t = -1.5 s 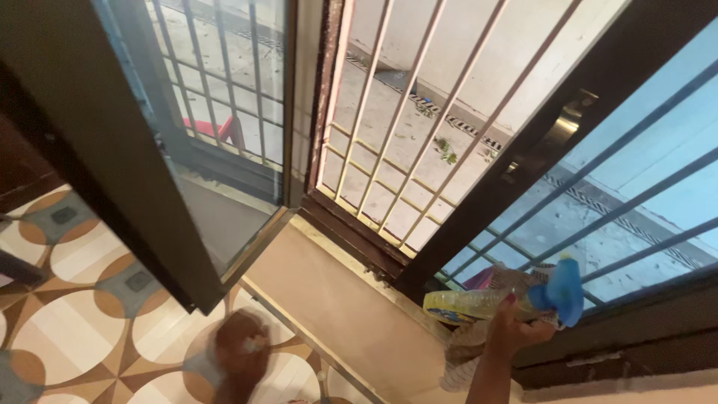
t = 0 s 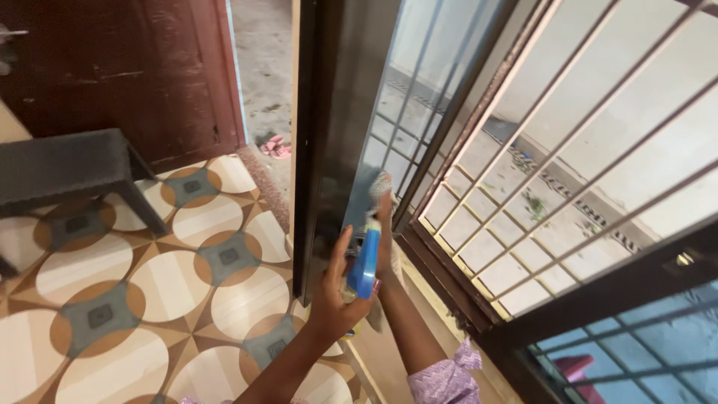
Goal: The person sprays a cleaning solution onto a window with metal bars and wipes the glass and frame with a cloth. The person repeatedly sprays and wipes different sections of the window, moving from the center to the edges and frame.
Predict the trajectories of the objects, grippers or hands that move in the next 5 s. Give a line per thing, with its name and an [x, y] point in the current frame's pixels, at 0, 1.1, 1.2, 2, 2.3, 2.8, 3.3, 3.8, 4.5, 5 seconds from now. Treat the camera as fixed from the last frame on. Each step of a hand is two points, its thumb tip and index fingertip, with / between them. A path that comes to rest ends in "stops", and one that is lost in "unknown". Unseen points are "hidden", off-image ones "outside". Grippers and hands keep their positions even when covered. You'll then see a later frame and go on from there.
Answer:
spray bottle with blue nozzle: [359, 281] [297, 227] [292, 222] [307, 184] [302, 183] [303, 173] [294, 195] [296, 199] [299, 201] [296, 196]
beige checked cloth: [381, 230] [346, 188] [345, 187] [359, 164] [358, 164] [364, 183] [362, 157] [369, 168] [337, 165] [357, 176]
dark-framed glass window shutter: [387, 123] [341, 72] [336, 70] [339, 93] [354, 92] [359, 81] [361, 77] [366, 81] [371, 84] [369, 78]
left hand: [372, 285]/[354, 236] [320, 228]/[310, 196] [314, 222]/[305, 192] [331, 172]/[319, 153] [327, 168]/[314, 153] [328, 160]/[314, 143] [316, 184]/[306, 158] [319, 187]/[308, 161] [322, 191]/[310, 168] [319, 185]/[310, 167]
right hand: [373, 218]/[379, 199] [335, 189]/[350, 159] [337, 189]/[350, 158] [344, 145]/[367, 120] [332, 155]/[353, 128] [331, 170]/[350, 143] [328, 142]/[350, 105] [343, 144]/[373, 111] [306, 156]/[317, 119] [322, 157]/[337, 122]

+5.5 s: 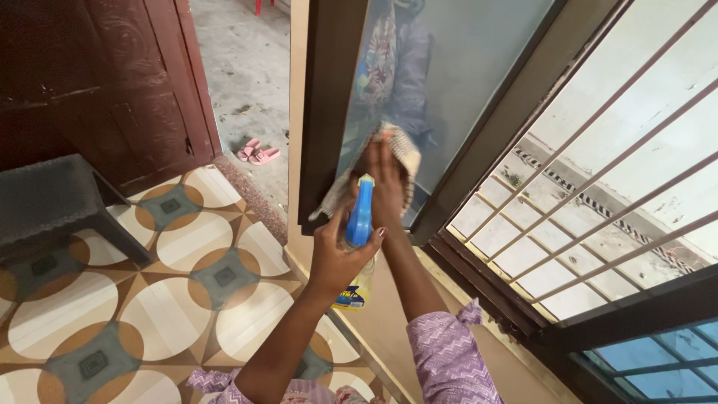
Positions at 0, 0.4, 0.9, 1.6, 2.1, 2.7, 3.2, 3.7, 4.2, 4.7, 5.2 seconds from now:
spray bottle with blue nozzle: [357, 240] [347, 236] [347, 238] [363, 248] [351, 229] [344, 177] [337, 172] [331, 174] [332, 175] [333, 174] [340, 175]
beige checked cloth: [384, 177] [404, 189] [413, 181] [424, 193] [353, 176] [404, 199] [409, 187] [373, 171] [408, 176] [379, 164] [410, 174]
dark-framed glass window shutter: [424, 101] [422, 99] [421, 103] [428, 93] [422, 103] [432, 96] [424, 88] stops
left hand: [384, 233]/[367, 208] [374, 228]/[358, 201] [373, 230]/[356, 198] [387, 241]/[368, 213] [376, 224]/[358, 194] [366, 174]/[349, 147] [360, 170]/[344, 146] [353, 174]/[337, 144] [353, 176]/[341, 152] [355, 177]/[341, 153] [361, 181]/[349, 151]
right hand: [357, 182]/[377, 137] [362, 166]/[387, 127] [389, 168]/[418, 132] [405, 156]/[449, 128] [341, 172]/[346, 132] [407, 174]/[415, 131] [414, 163]/[437, 130] [343, 157]/[353, 116] [423, 148]/[445, 117] [344, 151]/[353, 107] [423, 138]/[438, 103]

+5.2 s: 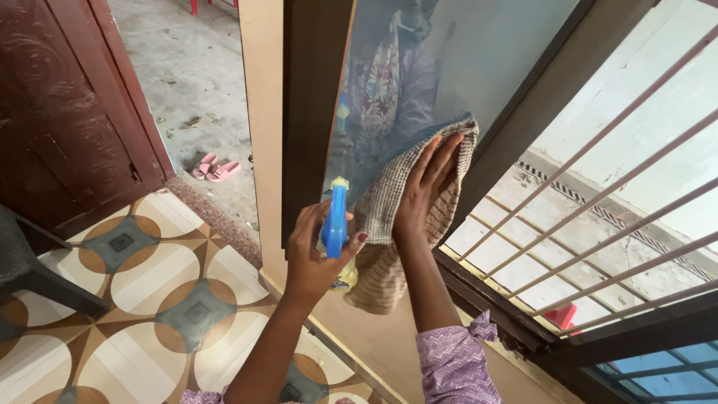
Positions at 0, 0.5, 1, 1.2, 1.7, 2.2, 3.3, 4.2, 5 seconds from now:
spray bottle with blue nozzle: [337, 236] [331, 236] [334, 238] [332, 237] [332, 240] [333, 239] [324, 238] [385, 220] [332, 244]
beige checked cloth: [409, 213] [374, 203] [404, 214] [386, 209] [399, 214] [372, 207] [387, 204] [427, 238] [390, 201]
left hand: [361, 238]/[344, 208] [353, 237]/[335, 205] [360, 237]/[339, 205] [358, 239]/[337, 205] [358, 241]/[337, 208] [359, 243]/[335, 207] [351, 234]/[330, 201] [418, 211]/[402, 181] [357, 239]/[340, 206]
right hand: [417, 168]/[435, 134] [336, 188]/[349, 148] [424, 190]/[429, 139] [342, 194]/[356, 147] [394, 183]/[438, 154] [328, 189]/[338, 143] [364, 183]/[381, 133] [403, 201]/[440, 179] [388, 171]/[398, 142]

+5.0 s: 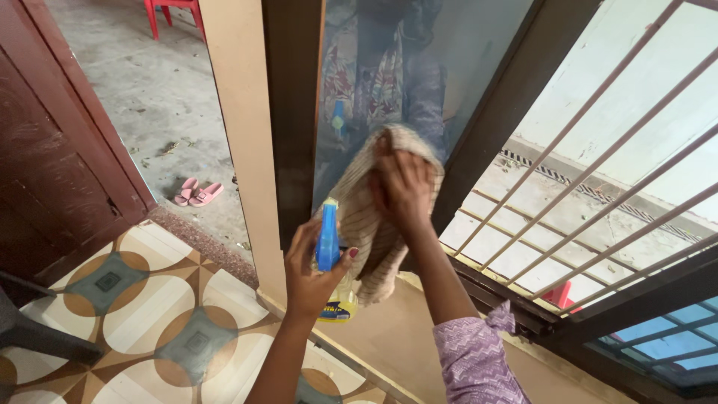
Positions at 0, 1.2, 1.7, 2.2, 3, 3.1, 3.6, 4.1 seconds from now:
spray bottle with blue nozzle: [331, 260] [302, 215] [298, 219] stops
beige checked cloth: [381, 208] [384, 222] [357, 208] [377, 220] [357, 212] [357, 212] [380, 210] [384, 217]
dark-framed glass window shutter: [393, 118] [397, 103] [396, 112] [393, 115] [393, 114] [391, 115] [391, 107] [384, 115]
left hand: [354, 251]/[333, 221] [327, 207]/[312, 179] [323, 216]/[304, 187] [325, 217]/[303, 187] [326, 218]/[304, 187] [325, 219]/[303, 187] [322, 219]/[302, 190] [323, 221]/[301, 192]
right hand: [376, 179]/[382, 150] [360, 183]/[393, 147] [328, 182]/[349, 142] [376, 171]/[429, 150] [319, 183]/[326, 144] [319, 181]/[326, 143] [369, 168]/[417, 135] [379, 174]/[432, 149]

